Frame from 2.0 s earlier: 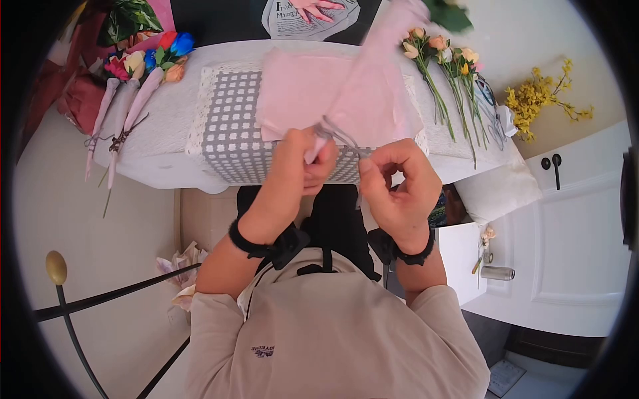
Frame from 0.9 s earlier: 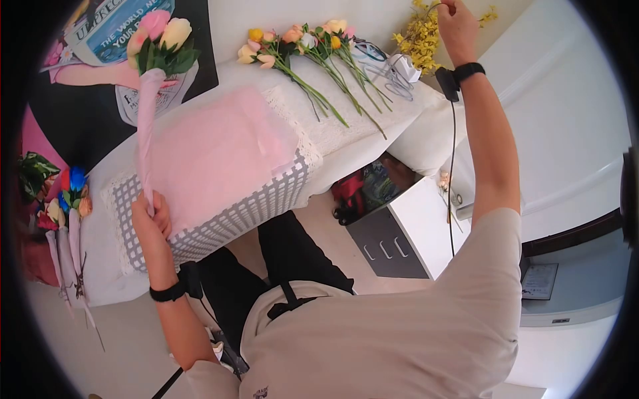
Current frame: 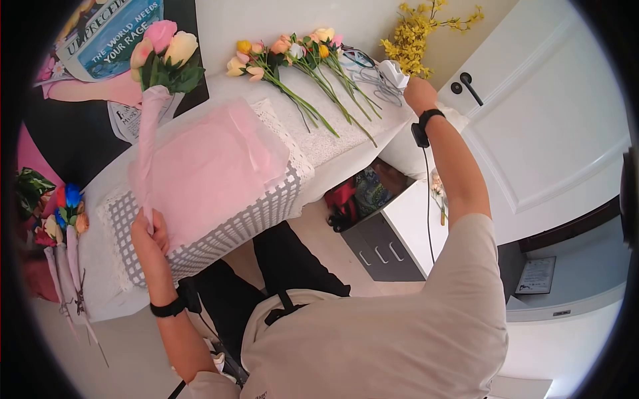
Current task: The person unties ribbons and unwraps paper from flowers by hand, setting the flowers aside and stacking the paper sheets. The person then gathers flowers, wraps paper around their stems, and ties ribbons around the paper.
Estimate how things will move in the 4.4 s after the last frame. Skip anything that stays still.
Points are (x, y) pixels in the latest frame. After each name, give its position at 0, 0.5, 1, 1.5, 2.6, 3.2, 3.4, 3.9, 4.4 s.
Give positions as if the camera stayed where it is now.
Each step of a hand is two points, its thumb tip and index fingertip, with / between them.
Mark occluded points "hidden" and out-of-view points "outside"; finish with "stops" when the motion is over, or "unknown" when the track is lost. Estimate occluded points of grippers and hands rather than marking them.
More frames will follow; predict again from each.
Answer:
bunch of pink, cream and red flowers: (166, 60) (169, 57) (165, 63) (198, 29) (238, 38) (195, 55) (300, 60) (248, 60) (185, 75)
pink wrapping paper sheet: (147, 150) (148, 153) (150, 149) (183, 153) (217, 181) (204, 189) (236, 192) (220, 186) (207, 208)
left hand: (141, 209)/(156, 227) (141, 210)/(156, 228) (150, 215)/(159, 215) (186, 243)/(194, 235) (211, 257)/(206, 249) (205, 256)/(220, 237) (203, 257)/(186, 246) (232, 258)/(230, 255) (209, 261)/(213, 254)
right hand: (411, 87)/(410, 87) (414, 95)/(414, 99) (384, 78)/(385, 75) (210, 207)/(200, 173) (196, 222)/(204, 195) (201, 256)/(190, 232) (211, 240)/(216, 218) (211, 262)/(218, 243) (222, 249)/(218, 243)

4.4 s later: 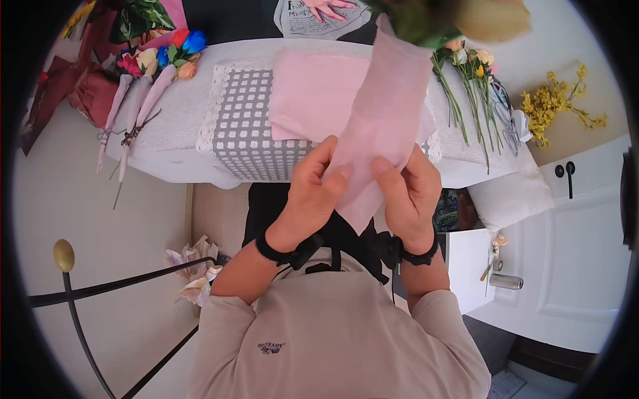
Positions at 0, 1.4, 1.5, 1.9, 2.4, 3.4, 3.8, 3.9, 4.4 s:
bunch of pink, cream and red flowers: (444, 16) (174, 71) (187, 49) (200, 25) (220, 20) (289, 17) (335, 58) (331, 64) (322, 70)
pink wrapping paper sheet: (384, 120) (372, 109) (354, 122) (342, 94) (352, 80) (344, 93) (352, 104) stops
left hand: (348, 165)/(350, 162) (305, 139)/(301, 119) (296, 138)/(300, 120) (268, 102)/(272, 87) (281, 74)/(288, 70) (287, 80)/(291, 83) (300, 113)/(290, 119) (294, 120)/(284, 125) (290, 130)/(284, 130)
right hand: (374, 161)/(374, 154) (442, 160)/(443, 169) (456, 153)/(448, 160) (444, 129)/(438, 141) (444, 113)/(441, 127) (408, 95)/(411, 107) (403, 99)/(407, 108) (403, 100)/(407, 108) (411, 111)/(418, 108)

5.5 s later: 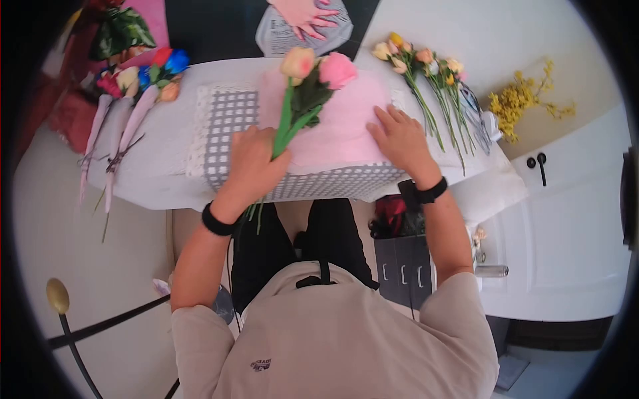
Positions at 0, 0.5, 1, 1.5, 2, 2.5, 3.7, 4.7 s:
bunch of pink, cream and red flowers: (310, 88) (310, 87) (315, 89) (272, 70) (317, 93) (305, 86) (404, 55) (396, 50)
left hand: (282, 151)/(277, 150) (285, 147)/(279, 148) (286, 149)/(279, 146) (278, 149)/(277, 133) (281, 152)/(282, 139) (283, 150)/(279, 146) (441, 131)/(441, 150) (267, 138)/(262, 136)
right hand: (373, 129)/(380, 110) (303, 135)/(290, 119) (285, 118)/(272, 89) (283, 110)/(283, 93) (311, 121)/(308, 110) (368, 115)/(376, 103) (432, 166)/(419, 155) (412, 85)/(416, 88)

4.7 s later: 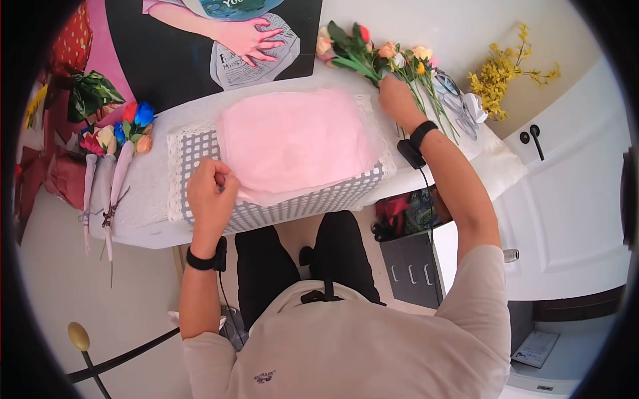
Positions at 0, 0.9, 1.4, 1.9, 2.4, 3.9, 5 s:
bunch of pink, cream and red flowers: (354, 52) (341, 64) stops
bunch of blue, cream and red roses: (107, 138) (107, 138) (173, 124) (310, 120) (446, 141) (420, 61) (450, 88)
pale pink wrapping paper sheet: (104, 180) (104, 180) (104, 180) (85, 179) (369, 205) (356, 156) (362, 172)
dark brown ribbon: (107, 217) (107, 217) hidden hidden hidden (325, 210) (321, 214)
left hand: (230, 176)/(225, 176) (221, 177)/(216, 178) (107, 204)/(97, 204) (92, 201)/(83, 201) (344, 233)/(334, 213) (307, 229)/(305, 251) (314, 227)/(317, 225)
right hand: (376, 85)/(381, 87) (373, 96)/(384, 93) (406, 161)/(400, 158) (382, 187)/(377, 183) (360, 213)/(355, 191) (345, 210)/(342, 184) (343, 214)/(339, 207)

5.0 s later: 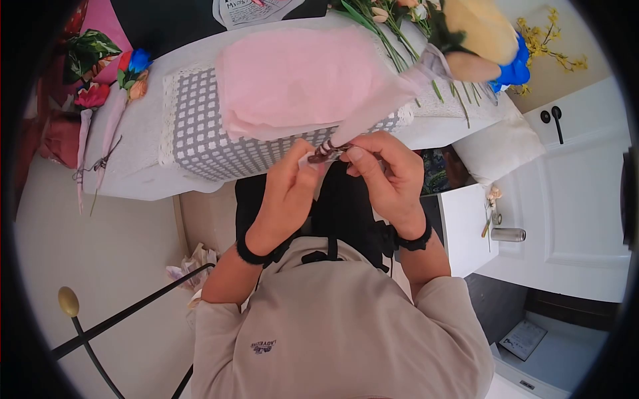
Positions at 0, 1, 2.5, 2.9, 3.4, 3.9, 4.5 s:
bunch of blue, cream and red roses: (477, 40) outside outside outside outside outside (494, 43)
pale pink wrapping paper sheet: (377, 108) (325, 72) (322, 73) (286, 78) (306, 82) (341, 81) (425, 97)
dark brown ribbon: (326, 152) (302, 140) (324, 131) (387, 103) (494, 37) (486, 72) hidden
left hand: (317, 166)/(321, 164) (287, 143)/(310, 171) (286, 147)/(299, 170) (271, 144)/(283, 167) (278, 150)/(288, 177) (308, 142)/(320, 163) (373, 152)/(375, 159)
right hand: (351, 152)/(348, 144) (338, 157)/(339, 145) (373, 128)/(376, 131) (459, 106)/(455, 112) (536, 36)/(535, 40) (505, 106)/(509, 110) (396, 128)/(390, 114)

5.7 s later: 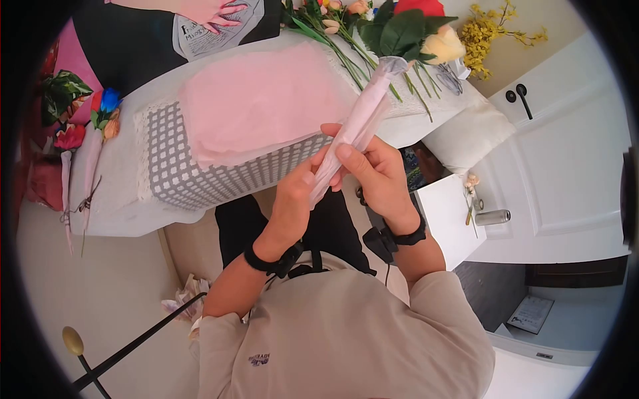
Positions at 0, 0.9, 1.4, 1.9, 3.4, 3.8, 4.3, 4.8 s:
bunch of blue, cream and red roses: (414, 32) (361, 19) (259, 36) (209, 22) (147, 91) (153, 84) (159, 82) (184, 50)
pale pink wrapping paper sheet: (354, 128) (330, 124) (283, 140) (281, 144) (335, 166) (329, 143) (314, 124) (259, 70)
left hand: (315, 170)/(333, 156) (308, 183)/(310, 184) (284, 174)/(282, 163) (262, 172)/(262, 155) (243, 183)/(236, 142) (246, 174)/(241, 152) (203, 168)/(206, 145) (188, 111)/(180, 115)
right hand: (343, 146)/(324, 130) (320, 158)/(314, 157) (304, 175)/(307, 169) (314, 177)/(319, 175) (426, 187)/(417, 161) (425, 171)/(413, 145) (423, 115)/(409, 108) (323, 35)/(332, 38)

